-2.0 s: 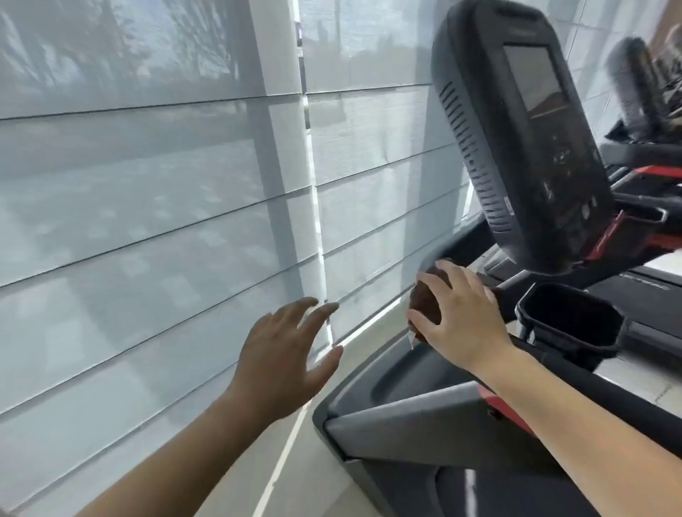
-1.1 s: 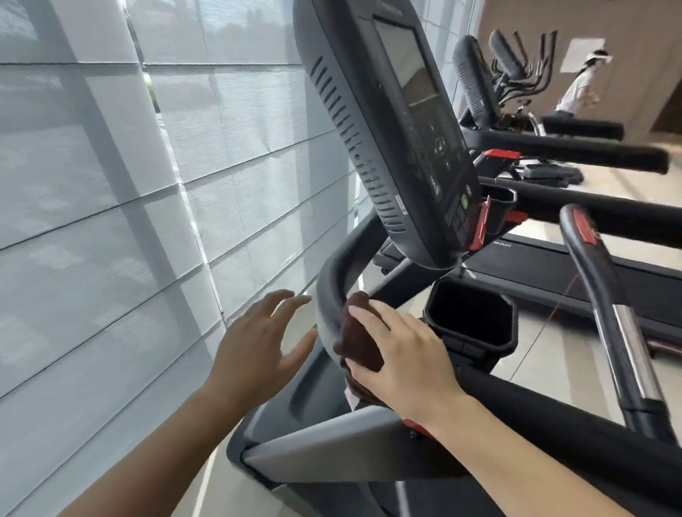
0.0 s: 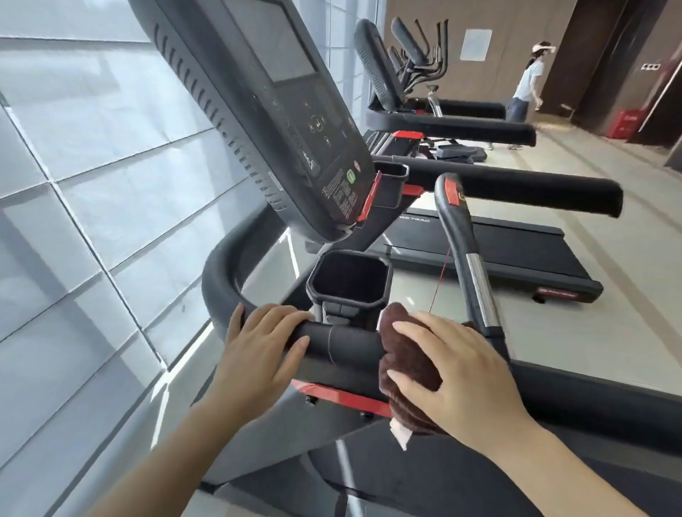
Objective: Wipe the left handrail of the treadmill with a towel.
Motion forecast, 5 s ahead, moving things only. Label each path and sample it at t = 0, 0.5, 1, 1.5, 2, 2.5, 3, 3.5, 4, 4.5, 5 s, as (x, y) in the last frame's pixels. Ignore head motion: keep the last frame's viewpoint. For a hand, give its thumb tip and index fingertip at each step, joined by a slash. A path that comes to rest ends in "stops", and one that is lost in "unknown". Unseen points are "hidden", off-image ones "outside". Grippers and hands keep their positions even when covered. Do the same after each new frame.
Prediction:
dark brown towel: (410, 368) (489, 387) (482, 384) (447, 344) (317, 288) (329, 286) (380, 276) (379, 282) (376, 286) (376, 284) (364, 261)
left hand: (304, 335)/(310, 318) (376, 344)/(379, 331) (377, 345)/(378, 332) (316, 300)/(313, 284) (260, 251)/(258, 238) (267, 260)/(270, 250) (279, 257)/(288, 256) (284, 261)/(292, 258) (289, 263)/(296, 262) (285, 264)/(295, 268) (287, 262)/(293, 270)
right hand: (393, 374)/(397, 330) (475, 394)/(465, 340) (472, 393)/(466, 344) (426, 318)/(417, 290) (297, 275)/(301, 252) (311, 279)/(309, 252) (362, 249)/(369, 236) (368, 249)/(375, 239) (368, 250)/(379, 239) (351, 271)/(374, 239) (349, 260)/(348, 230)

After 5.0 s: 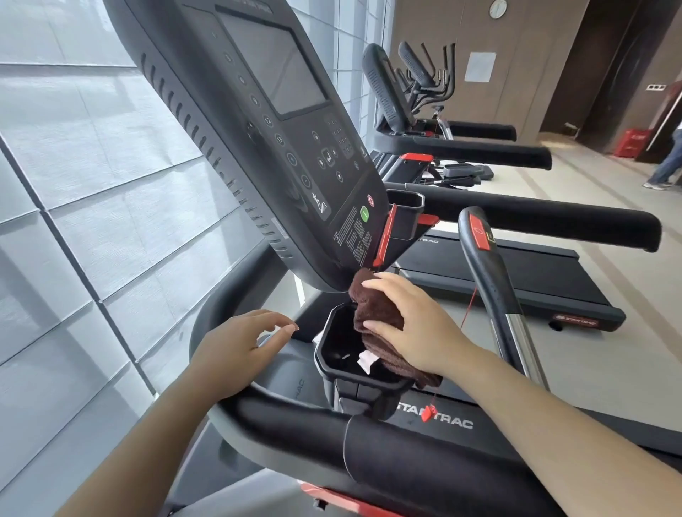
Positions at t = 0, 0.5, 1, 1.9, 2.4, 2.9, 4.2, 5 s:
dark brown towel: (382, 323) (457, 367) outside outside outside outside outside outside
left hand: (290, 325)/(297, 331) (301, 337)/(317, 339) (447, 447)/(447, 440) (621, 482)/(590, 484) (620, 487)/(585, 485) outside outside outside
right hand: (364, 321)/(362, 284) (431, 357)/(416, 317) outside/(531, 462) outside outside outside outside outside

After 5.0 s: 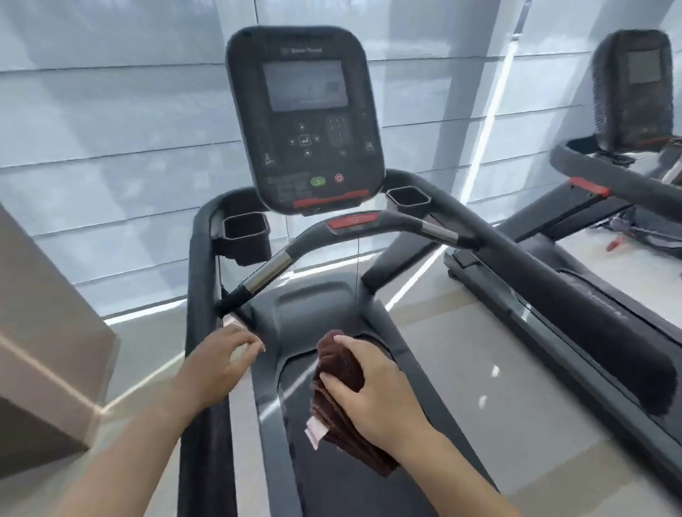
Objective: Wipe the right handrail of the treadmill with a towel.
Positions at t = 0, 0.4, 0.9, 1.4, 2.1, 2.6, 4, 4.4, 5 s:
dark brown towel: (343, 397) (287, 324) (251, 278) (273, 258) (289, 237) (316, 224) (365, 212) (378, 211) (382, 209)
left hand: (258, 346)/(264, 355) (217, 320)/(222, 319) (208, 285)/(198, 269) (210, 276)/(200, 259) (210, 276)/(201, 258) (214, 280)/(205, 265) (338, 209)/(338, 222) (339, 210)/(336, 226) (346, 207)/(346, 224)
right hand: (322, 376)/(331, 337) (269, 313)/(270, 285) (233, 289)/(234, 275) (261, 265)/(262, 252) (281, 240)/(280, 227) (306, 226)/(309, 212) (356, 210)/(362, 200) (370, 213)/(371, 200) (371, 208)/(378, 197)

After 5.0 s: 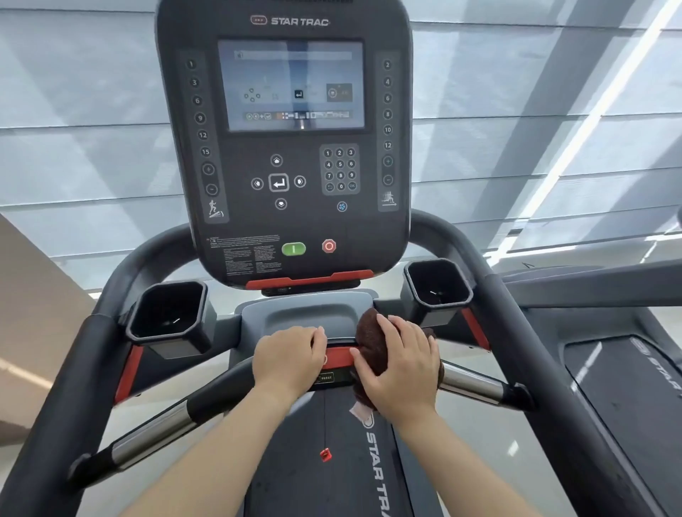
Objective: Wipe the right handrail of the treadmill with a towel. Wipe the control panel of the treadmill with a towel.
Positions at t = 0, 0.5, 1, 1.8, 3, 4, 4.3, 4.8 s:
dark brown towel: (374, 352) (390, 354) (487, 383) (488, 384) (446, 287) (428, 285) (429, 256) (436, 256)
left hand: (317, 327)/(310, 361) (314, 329)/(306, 362) (388, 333)/(371, 355) (389, 333)/(371, 354) (371, 279)/(370, 275) (368, 284)/(369, 254) (355, 269)/(357, 238) (356, 268)/(361, 240)
right hand: (353, 350)/(376, 319) (375, 352)/(388, 320) (481, 374)/(485, 353) (480, 376)/(480, 354) (440, 280)/(444, 262) (422, 286)/(425, 267) (424, 250)/(429, 236) (430, 252)/(434, 238)

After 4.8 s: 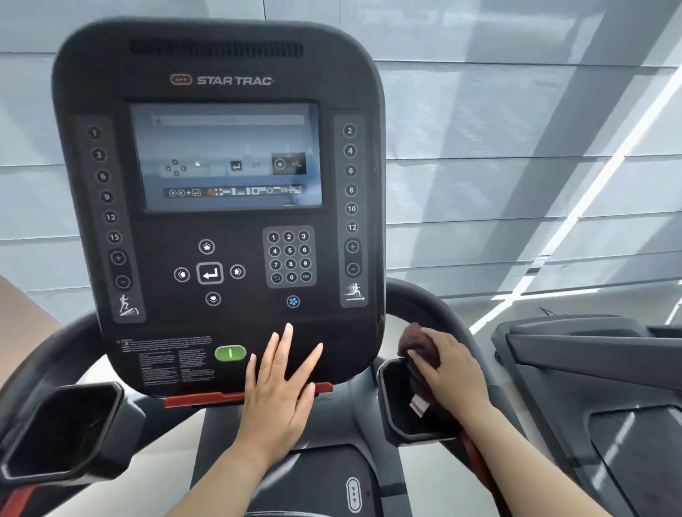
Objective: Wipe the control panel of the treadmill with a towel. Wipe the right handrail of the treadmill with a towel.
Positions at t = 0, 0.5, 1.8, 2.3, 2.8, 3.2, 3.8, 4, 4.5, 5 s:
dark brown towel: (420, 357) (431, 372) (419, 390) (436, 393) (387, 400) (495, 402) (528, 498) (527, 480) outside outside
left hand: (308, 384)/(318, 344) (309, 383)/(322, 345) (305, 385)/(320, 350) (305, 385)/(321, 349) (308, 384)/(321, 348) (361, 398)/(376, 357) outside/(441, 479) (435, 513)/(425, 500) outside outside
right hand: (412, 353)/(419, 330) (425, 372)/(437, 349) (410, 383)/(417, 361) (429, 387)/(436, 367) (380, 393)/(382, 372) (491, 397)/(499, 376) (500, 504)/(519, 459) (505, 474)/(522, 427) outside/(522, 475) outside

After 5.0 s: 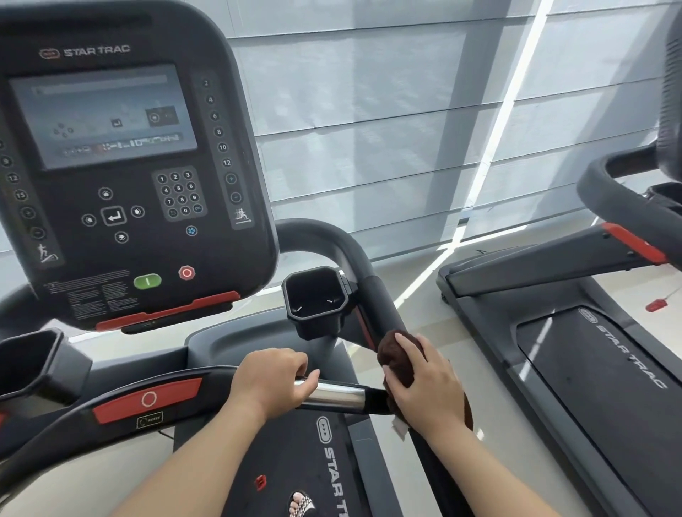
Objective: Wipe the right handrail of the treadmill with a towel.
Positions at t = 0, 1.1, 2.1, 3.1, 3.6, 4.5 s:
dark brown towel: (403, 368) (447, 459) outside outside outside outside
left hand: (316, 371)/(293, 378) (326, 401)/(303, 378) (427, 486)/(446, 441) outside outside outside
right hand: (386, 369)/(396, 338) (417, 479)/(429, 429) outside outside outside outside

